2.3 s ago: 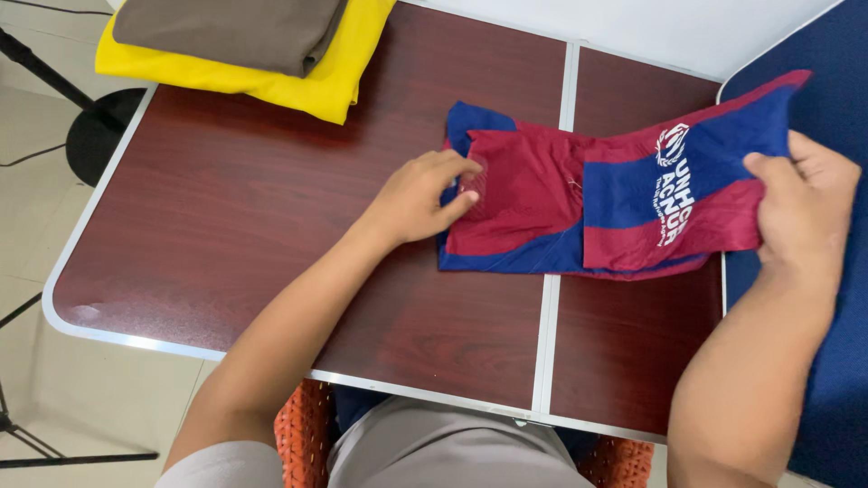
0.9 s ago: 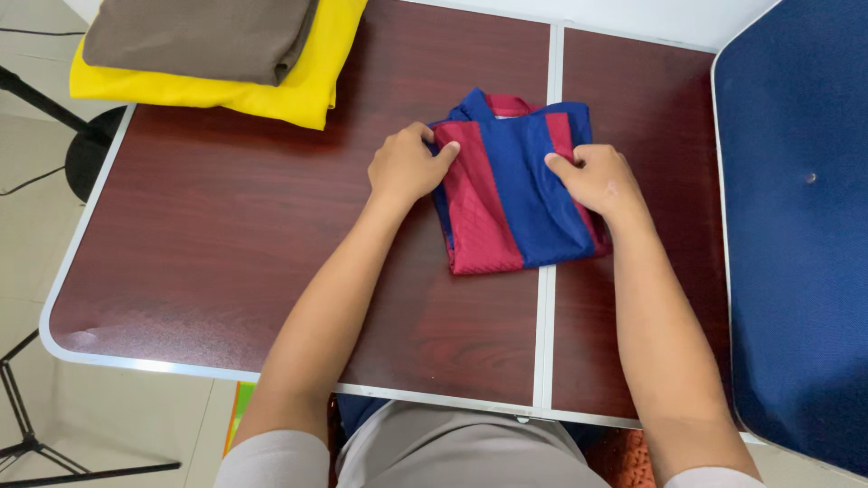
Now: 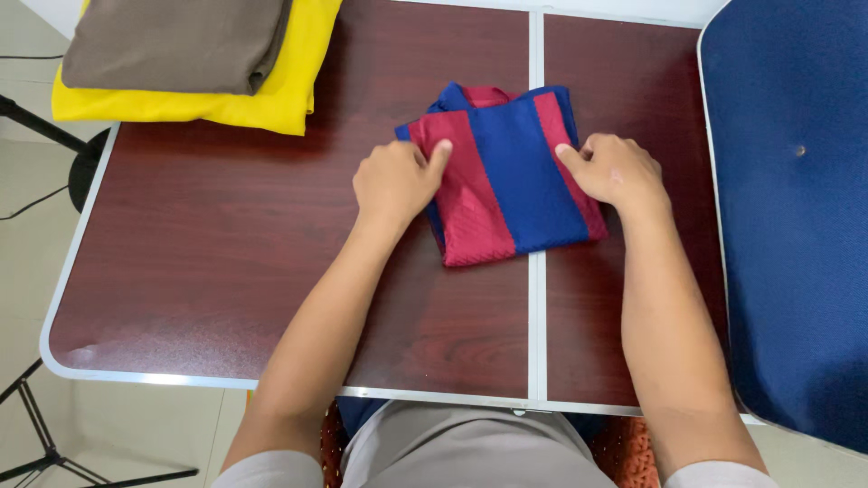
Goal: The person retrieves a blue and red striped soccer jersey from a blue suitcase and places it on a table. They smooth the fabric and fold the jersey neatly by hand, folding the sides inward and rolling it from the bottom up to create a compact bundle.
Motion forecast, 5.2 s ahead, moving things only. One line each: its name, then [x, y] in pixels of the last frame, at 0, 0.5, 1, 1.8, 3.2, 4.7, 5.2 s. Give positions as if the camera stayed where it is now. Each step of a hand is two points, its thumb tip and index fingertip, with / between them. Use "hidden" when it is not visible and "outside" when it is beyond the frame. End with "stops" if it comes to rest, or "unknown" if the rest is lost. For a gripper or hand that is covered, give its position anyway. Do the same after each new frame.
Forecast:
blue and red striped soccer jersey: [502, 176] [502, 173] [486, 173] [492, 156] [492, 151] [495, 145] [497, 145]
left hand: [450, 153]/[423, 180] [469, 249]/[435, 266] [536, 185]/[503, 144] [516, 159]/[465, 108] [485, 140]/[467, 96] [505, 134]/[473, 98] [498, 115]/[472, 90]
right hand: [561, 147]/[585, 162] [593, 179]/[610, 169] [520, 154]/[528, 118] [492, 148]/[528, 99] [497, 154]/[526, 100] [520, 149]/[523, 100] [521, 135]/[531, 80]

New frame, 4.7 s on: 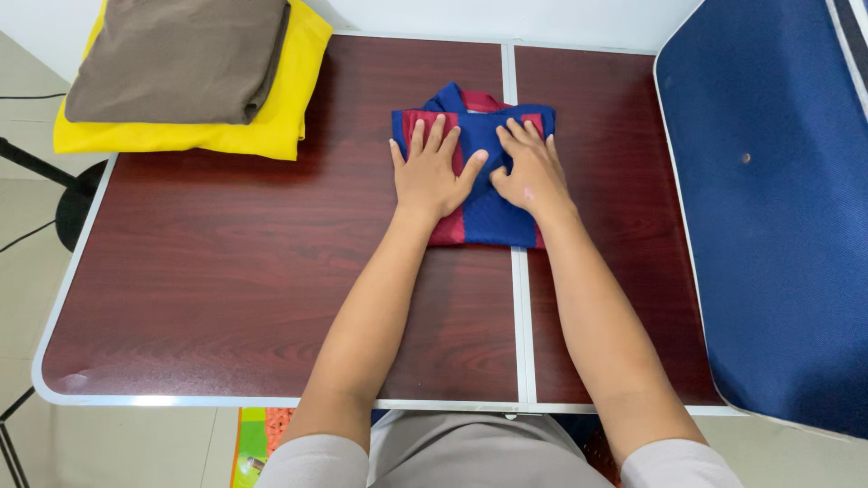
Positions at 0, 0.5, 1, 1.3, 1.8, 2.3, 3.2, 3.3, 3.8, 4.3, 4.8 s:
left hand: [484, 159]/[453, 127] [476, 142]/[452, 120] [480, 164]/[452, 125] [456, 158]/[420, 121] [454, 124]/[457, 104] [464, 125]/[436, 102] [463, 155]/[444, 123] [455, 157]/[435, 125] [476, 152]/[454, 118] [469, 234]/[464, 179] [474, 165]/[465, 133]
right hand: [499, 172]/[500, 128] [499, 159]/[505, 110] [492, 160]/[509, 118] [515, 154]/[536, 115] [476, 143]/[480, 118] [498, 155]/[511, 117] [489, 166]/[512, 123] [498, 163]/[526, 123] [473, 178]/[488, 133] [482, 223]/[499, 171] [501, 172]/[516, 129]

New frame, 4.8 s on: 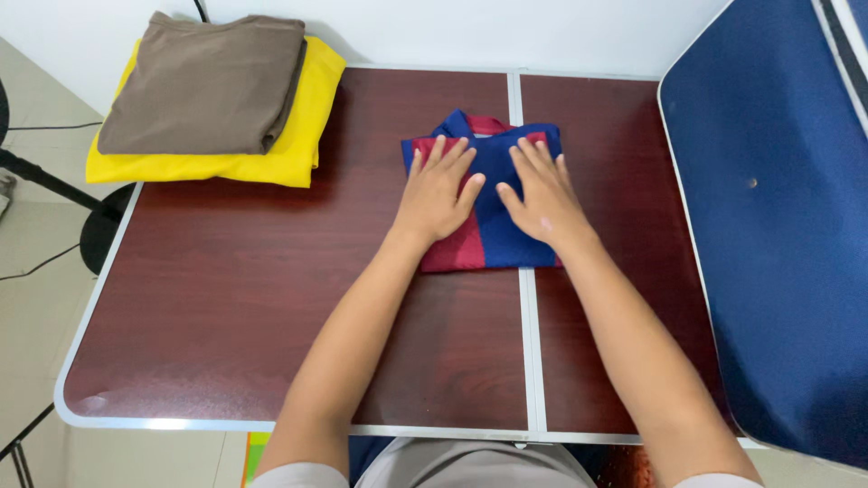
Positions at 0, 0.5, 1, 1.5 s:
left hand: [477, 184]/[469, 153] [465, 182]/[451, 145] [494, 164]/[477, 129] [473, 179]/[466, 140]
right hand: [503, 190]/[517, 149] [498, 181]/[514, 141] [466, 182]/[471, 135] [495, 169]/[508, 132]

